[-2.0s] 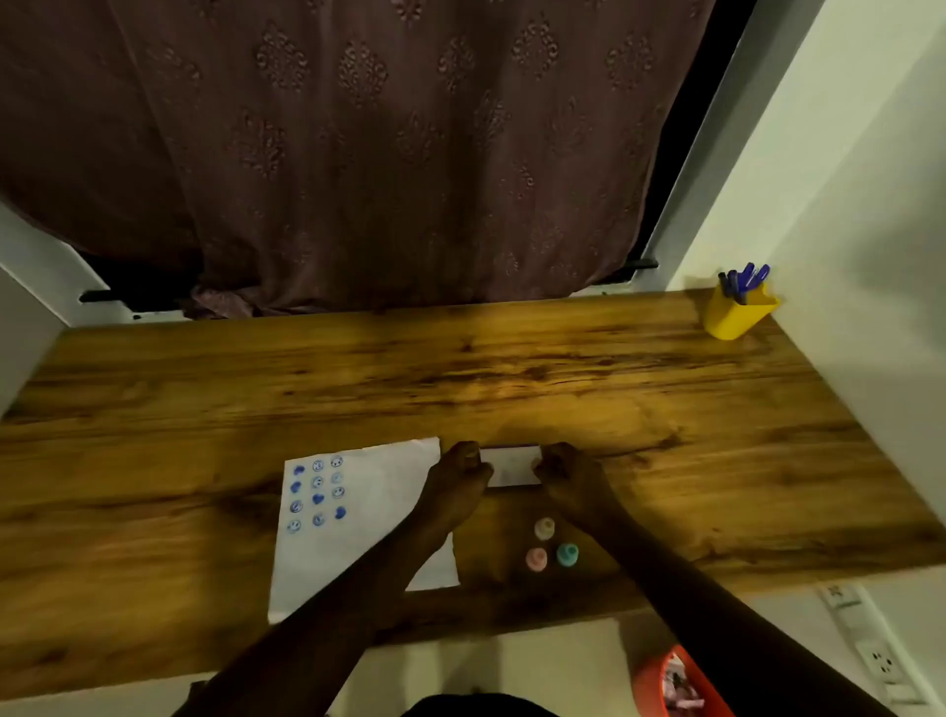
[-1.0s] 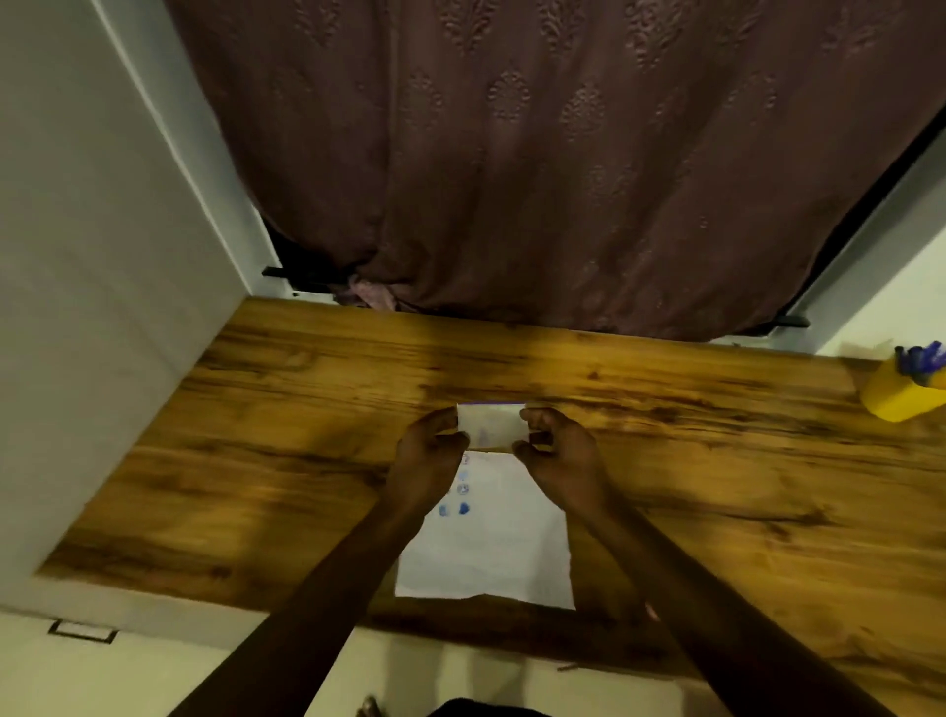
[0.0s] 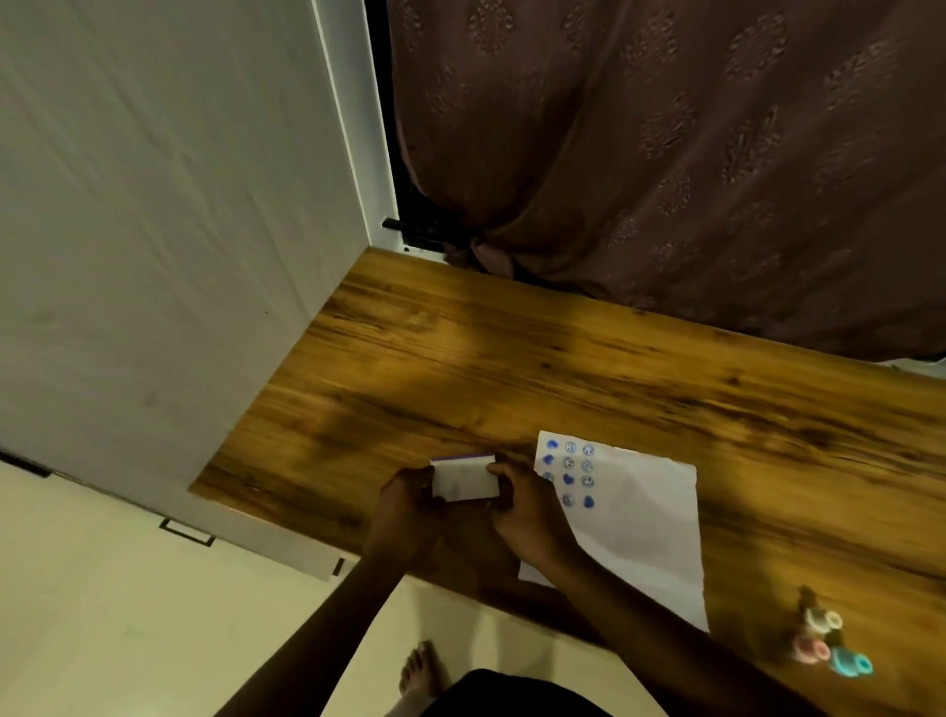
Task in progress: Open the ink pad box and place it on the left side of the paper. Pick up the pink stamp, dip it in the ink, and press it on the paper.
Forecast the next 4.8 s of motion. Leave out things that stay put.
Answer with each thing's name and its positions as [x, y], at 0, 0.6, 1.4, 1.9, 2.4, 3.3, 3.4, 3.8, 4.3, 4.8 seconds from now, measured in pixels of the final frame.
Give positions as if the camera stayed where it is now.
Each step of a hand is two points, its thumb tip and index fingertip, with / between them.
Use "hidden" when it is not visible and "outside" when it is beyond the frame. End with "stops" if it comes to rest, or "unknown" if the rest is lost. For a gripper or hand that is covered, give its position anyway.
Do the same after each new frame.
ink pad box with white lid: [464, 479] [472, 478] [466, 478] [463, 460] stops
pink stamp: [810, 649] [810, 649] [810, 649] [810, 649] [810, 649] [810, 649] [804, 642] [778, 616] [746, 582] [655, 536]
left hand: [445, 500]/[437, 472] [458, 499]/[461, 458] [452, 457]/[459, 452] [451, 422]/[455, 413] [444, 433]/[452, 418] [680, 534]/[681, 512] [709, 550]/[707, 527] [757, 602]/[753, 576] [736, 590]/[772, 567] [648, 547]/[669, 516]
right hand: [494, 500]/[493, 462] [498, 495]/[501, 461] [502, 473]/[504, 466] [505, 492]/[501, 474] [516, 472]/[508, 477] [712, 549]/[715, 524] [751, 574]/[747, 555] [815, 642]/[812, 620] [773, 582]/[772, 596] [676, 529]/[667, 541]

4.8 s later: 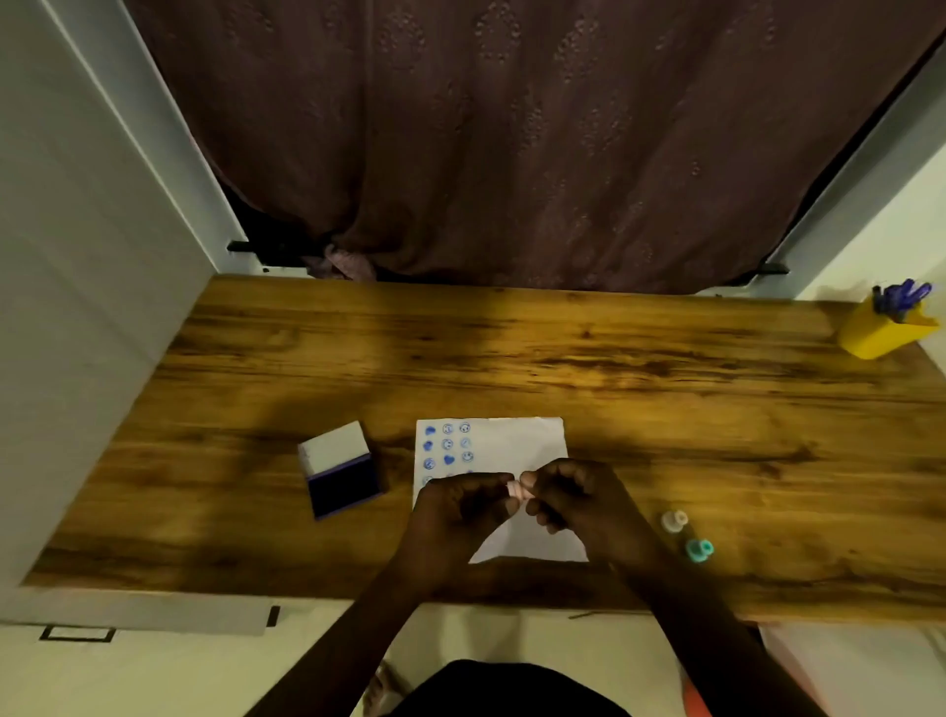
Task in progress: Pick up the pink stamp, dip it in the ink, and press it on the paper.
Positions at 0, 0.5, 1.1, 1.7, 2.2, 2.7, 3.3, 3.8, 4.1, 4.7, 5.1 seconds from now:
pink stamp: [519, 489] [425, 473] [332, 490] [335, 494] [408, 468] [435, 493] [434, 497] [436, 476] [452, 493] [464, 502] [490, 500]
pink stamp cap: [511, 489] [353, 473] [257, 505] [263, 503] [300, 499] [322, 495] [332, 492] [360, 501] [402, 503] [445, 501] [480, 498]
left hand: [508, 500]/[516, 468] [361, 486]/[359, 470] [262, 516]/[262, 503] [270, 510]/[272, 496] [303, 510]/[302, 490] [327, 509]/[323, 486] [335, 504]/[329, 481] [367, 516]/[361, 496] [406, 519]/[406, 495] [447, 512]/[454, 490] [484, 515]/[488, 488]
right hand: [527, 477]/[523, 491] [412, 482]/[414, 462] [315, 484]/[325, 471] [327, 492]/[333, 478] [391, 471]/[401, 469] [418, 496]/[429, 480] [417, 499]/[429, 483] [423, 481]/[435, 472] [440, 492]/[444, 488] [458, 503]/[453, 499] [487, 494]/[489, 507]

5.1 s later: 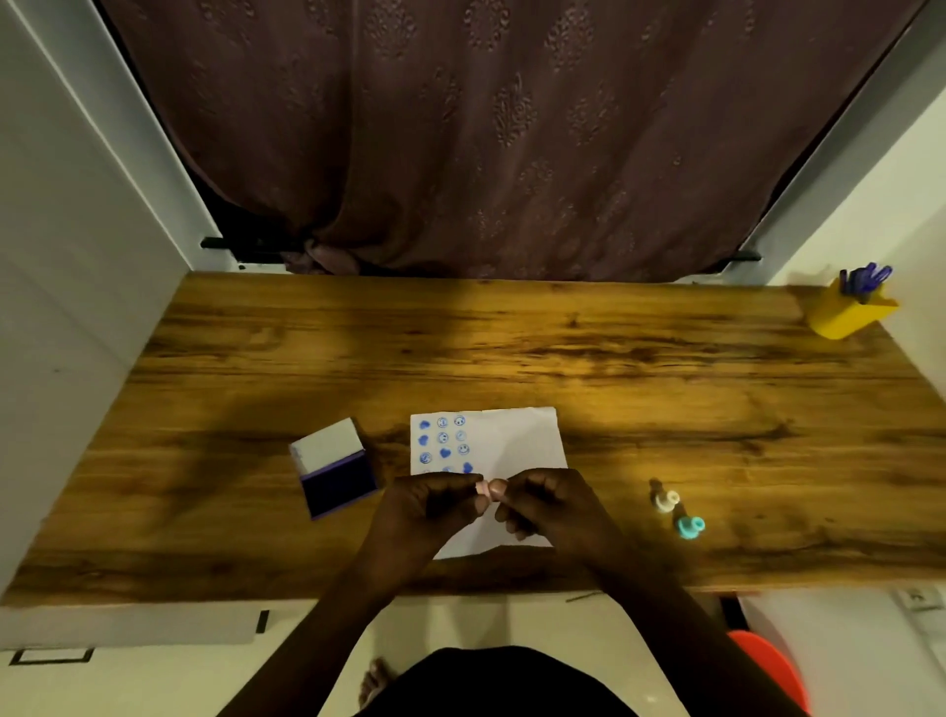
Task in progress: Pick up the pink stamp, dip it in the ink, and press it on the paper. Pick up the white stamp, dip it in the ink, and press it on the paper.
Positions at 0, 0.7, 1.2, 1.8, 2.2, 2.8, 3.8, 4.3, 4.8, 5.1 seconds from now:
pink stamp: [491, 489] [628, 413] stops
white stamp: [667, 501] [667, 501] [667, 501] [634, 472] [560, 470] [489, 456] [319, 496] [321, 495] [395, 450] [449, 479]
white stamp cap: hidden hidden hidden hidden hidden [428, 474] [234, 513] [246, 498] [294, 484] [334, 484]
left hand: [486, 504]/[489, 478] [521, 507]/[523, 490] [539, 503]/[540, 487] [570, 492]/[572, 470] [558, 483]/[559, 451] [439, 484]/[436, 470] [238, 518]/[241, 505] [250, 506]/[257, 499] [298, 493]/[303, 473] [339, 492]/[336, 474]
right hand: [489, 483]/[491, 496] [632, 412]/[631, 415] [647, 451]/[657, 440] [635, 470]/[642, 474] [566, 456]/[563, 476] [486, 463]/[482, 443] [318, 499]/[319, 481] [331, 493]/[325, 483] [390, 458]/[395, 452] [441, 489]/[446, 466]

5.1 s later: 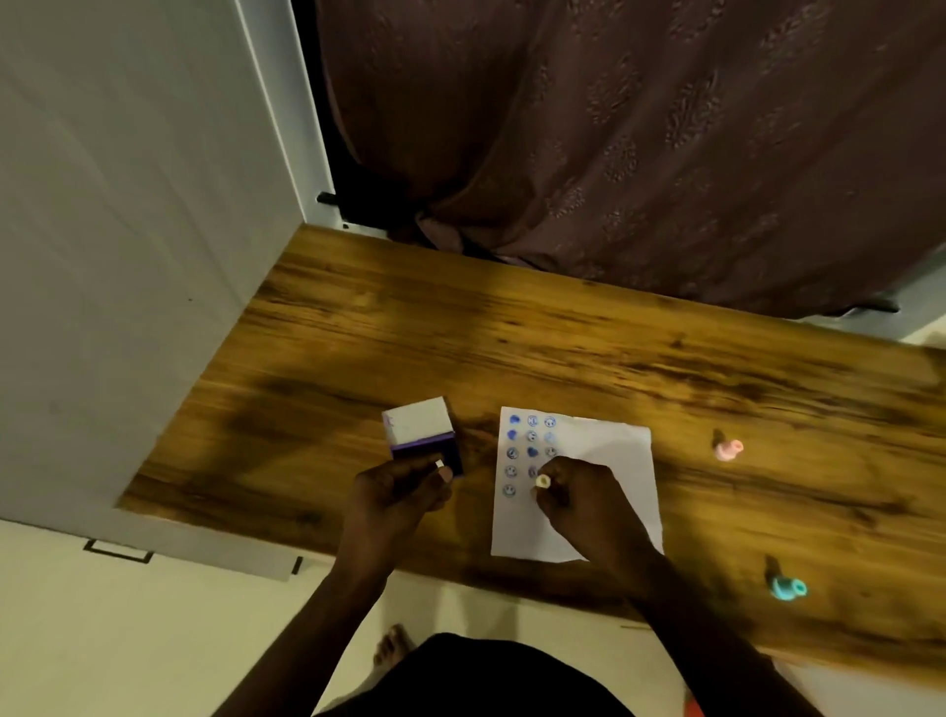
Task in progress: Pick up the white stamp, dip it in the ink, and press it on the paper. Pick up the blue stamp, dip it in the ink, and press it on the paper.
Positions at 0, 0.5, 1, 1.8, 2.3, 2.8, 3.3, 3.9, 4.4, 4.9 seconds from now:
white stamp: [542, 482] [534, 488] [533, 489] [581, 483] [613, 488] [654, 469] [706, 437] stops
blue stamp: [788, 588] [788, 588] [788, 588] [788, 588] [788, 588] [788, 588] [788, 588] [788, 588] [782, 571] [777, 553]
white stamp cap: [439, 464] [441, 461] [463, 458] [561, 477] [604, 483] hidden hidden hidden hidden hidden
left hand: [444, 474]/[441, 455] [446, 475]/[440, 452] [473, 471]/[466, 446] [565, 494]/[569, 467] [604, 493]/[607, 453] [639, 498]/[635, 468] [609, 513]/[622, 499] [634, 518]/[651, 503] [698, 541]/[715, 530] [736, 541]/[725, 519]
right hand: [534, 490]/[539, 468] [524, 496]/[531, 470] [524, 498]/[530, 468] [584, 488]/[582, 472] [620, 494]/[612, 482] [668, 476]/[659, 465] [716, 437]/[717, 423] [752, 458]/[749, 437] [783, 579]/[790, 545] [770, 549]/[776, 557]

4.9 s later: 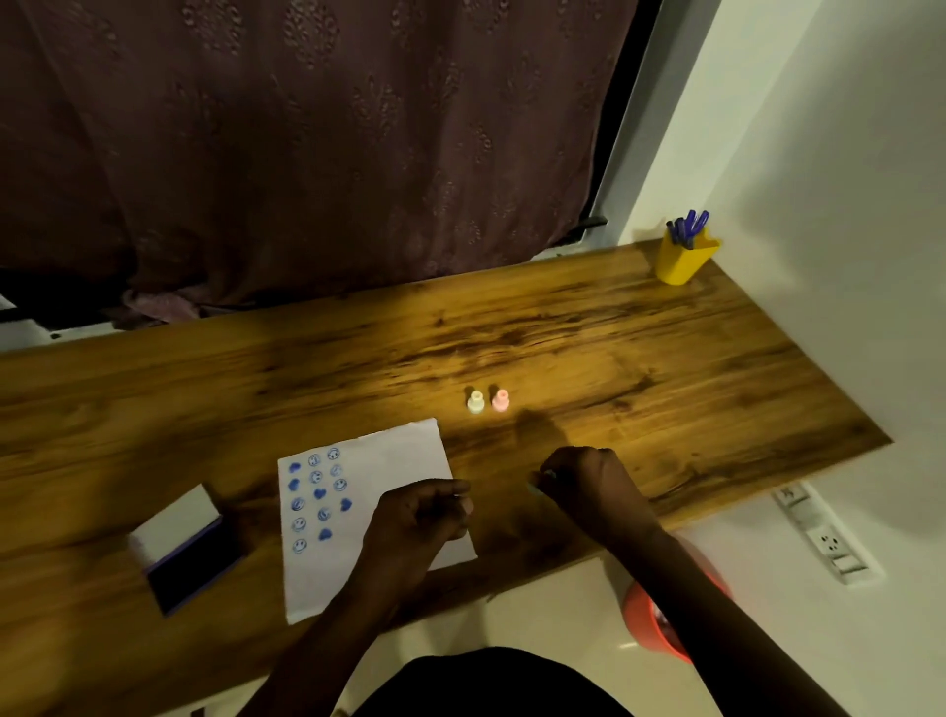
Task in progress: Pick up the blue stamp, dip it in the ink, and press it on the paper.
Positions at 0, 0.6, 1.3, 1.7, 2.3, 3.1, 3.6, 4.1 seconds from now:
blue stamp: [544, 478] [427, 486] [278, 508] [211, 550] [209, 554] [238, 496] [338, 525] [337, 524]
blue stamp cap: hidden [419, 484] [238, 555] [136, 626] [124, 627] [169, 609] [218, 587] [215, 584]
left hand: [471, 498]/[472, 478] [417, 495]/[417, 468] [245, 565]/[233, 547] [141, 638]/[138, 620] [123, 641]/[125, 619] [168, 628]/[170, 609] [222, 599]/[216, 587] [221, 595]/[209, 582]
right hand: [534, 478]/[545, 481] [431, 465]/[429, 477] [282, 517]/[276, 493] [211, 553]/[207, 534] [205, 555]/[205, 532] [244, 508]/[248, 486] [338, 533]/[340, 515] [330, 534]/[336, 512]

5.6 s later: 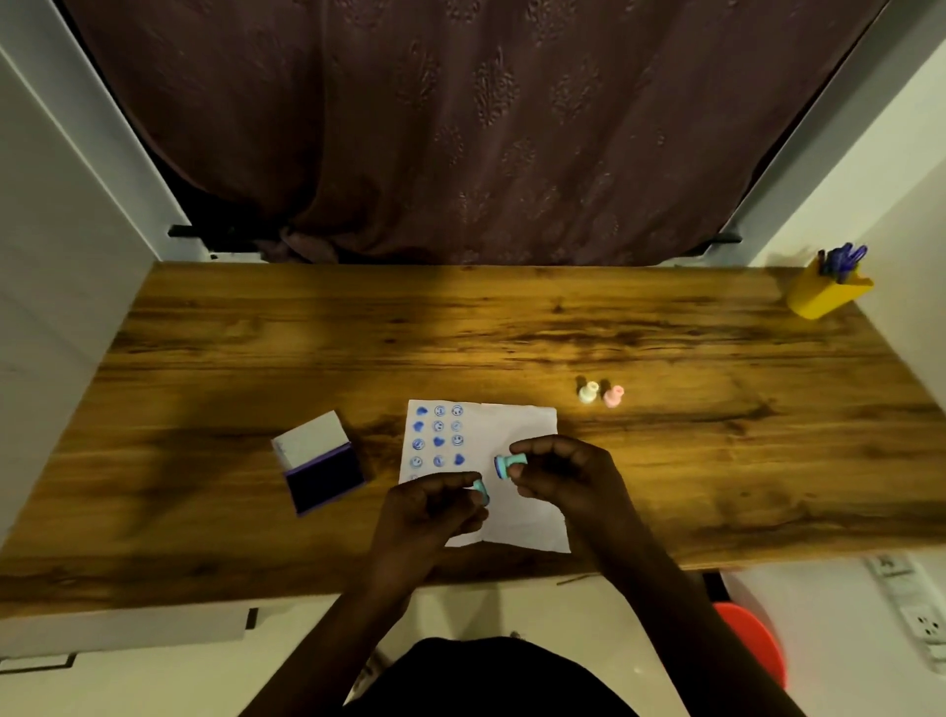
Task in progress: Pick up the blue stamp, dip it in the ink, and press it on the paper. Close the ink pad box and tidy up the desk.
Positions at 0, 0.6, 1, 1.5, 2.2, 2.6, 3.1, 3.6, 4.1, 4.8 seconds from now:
ink pad box with white lid: [318, 463] [318, 463] [318, 463] [318, 463] [318, 463] [318, 463] [316, 463] [315, 459] [316, 464] [324, 485]
blue stamp: [510, 464] [531, 471] [609, 424] [604, 412] stops
blue stamp cap: [480, 489] [525, 469] hidden hidden hidden hidden hidden hidden hidden hidden
left hand: [477, 498]/[474, 476] [521, 483]/[532, 457] [546, 476]/[544, 453] [503, 483]/[502, 464] [370, 457]/[374, 451] [271, 466]/[256, 449] [270, 474]/[277, 457] [266, 466]/[276, 444] [254, 459]/[272, 446] [282, 491]/[279, 478]
right hand: [511, 469]/[511, 448] [544, 467]/[537, 460] [609, 429]/[612, 410] [605, 415]/[604, 400] [489, 428]/[485, 420] [376, 421]/[365, 418] [350, 428]/[340, 421] [351, 427]/[339, 413] [358, 435]/[346, 425] [362, 467]/[350, 456]

